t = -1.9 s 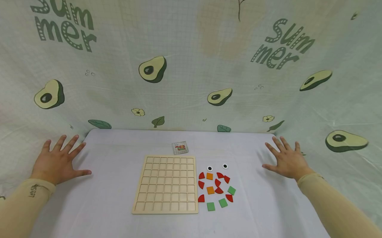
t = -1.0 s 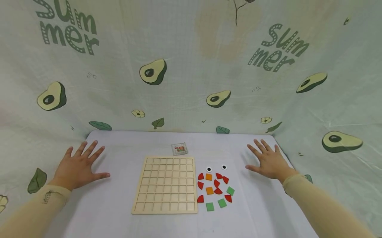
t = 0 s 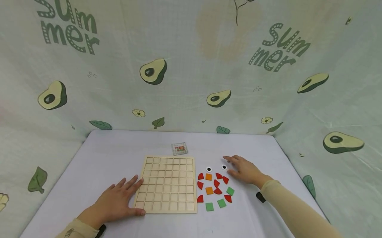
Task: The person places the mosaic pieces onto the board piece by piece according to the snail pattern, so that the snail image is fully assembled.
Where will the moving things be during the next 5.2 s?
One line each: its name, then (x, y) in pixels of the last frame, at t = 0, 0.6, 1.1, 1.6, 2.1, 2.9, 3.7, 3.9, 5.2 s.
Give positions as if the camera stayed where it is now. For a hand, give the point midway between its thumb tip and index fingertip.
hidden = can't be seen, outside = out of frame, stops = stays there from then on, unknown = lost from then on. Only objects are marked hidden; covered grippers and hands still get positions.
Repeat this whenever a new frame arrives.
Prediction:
white square eye tile: (224, 167) (224, 168) (224, 167) (224, 165) (202, 157) (159, 159) (154, 165) stops
right hand: (227, 167) (226, 171) (226, 171) (224, 169) (201, 161) (157, 161) (153, 167) (154, 167) (211, 172)

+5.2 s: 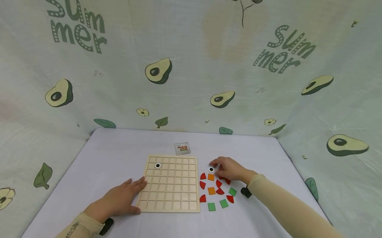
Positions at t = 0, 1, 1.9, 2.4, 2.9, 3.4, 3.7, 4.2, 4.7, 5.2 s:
white square eye tile: (211, 170) (212, 170) (213, 169) (211, 165) (177, 160) (166, 164) stops
right hand: (213, 172) (212, 174) (213, 174) (210, 169) (177, 163) (165, 167) (164, 167) (165, 166) (169, 165) (203, 166)

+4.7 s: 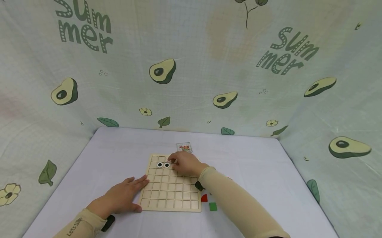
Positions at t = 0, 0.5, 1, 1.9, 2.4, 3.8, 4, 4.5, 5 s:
red quarter-circle tile: (205, 176) (205, 176) (205, 176) (205, 177) (206, 176) (206, 174) (205, 174) (204, 173) (197, 171)
right hand: (171, 165) (205, 166) (213, 177) (206, 179) (206, 179) (206, 177) (206, 177) (204, 176) (197, 173)

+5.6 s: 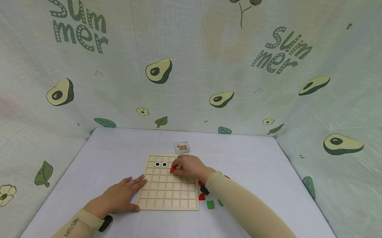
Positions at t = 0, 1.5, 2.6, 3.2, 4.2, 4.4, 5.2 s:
red quarter-circle tile: (173, 170) (156, 171) stops
right hand: (172, 173) (155, 173) (200, 176) (218, 174) stops

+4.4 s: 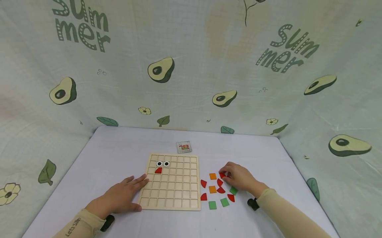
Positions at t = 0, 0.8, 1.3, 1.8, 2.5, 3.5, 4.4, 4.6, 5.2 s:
red quarter-circle tile: (223, 175) (222, 173) (216, 168) (192, 165) (168, 169) stops
right hand: (222, 179) (221, 177) (215, 172) (190, 168) (166, 172) (164, 172) (181, 170) (197, 170) (231, 183)

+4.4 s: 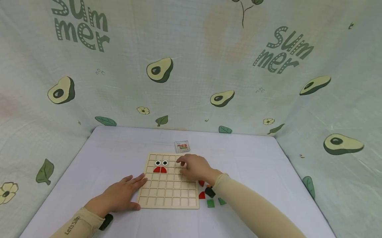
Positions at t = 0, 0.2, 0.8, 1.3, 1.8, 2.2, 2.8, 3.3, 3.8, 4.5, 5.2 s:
green square tile: (231, 189) (231, 189) (231, 189) (231, 188) (231, 188) (231, 187) (231, 187) (232, 186) (221, 179) (188, 172) (167, 175)
right hand: (179, 169) (195, 169) (229, 181) (233, 191) (233, 191) (233, 192) (233, 191) (233, 190) (222, 183) (189, 175) (167, 178)

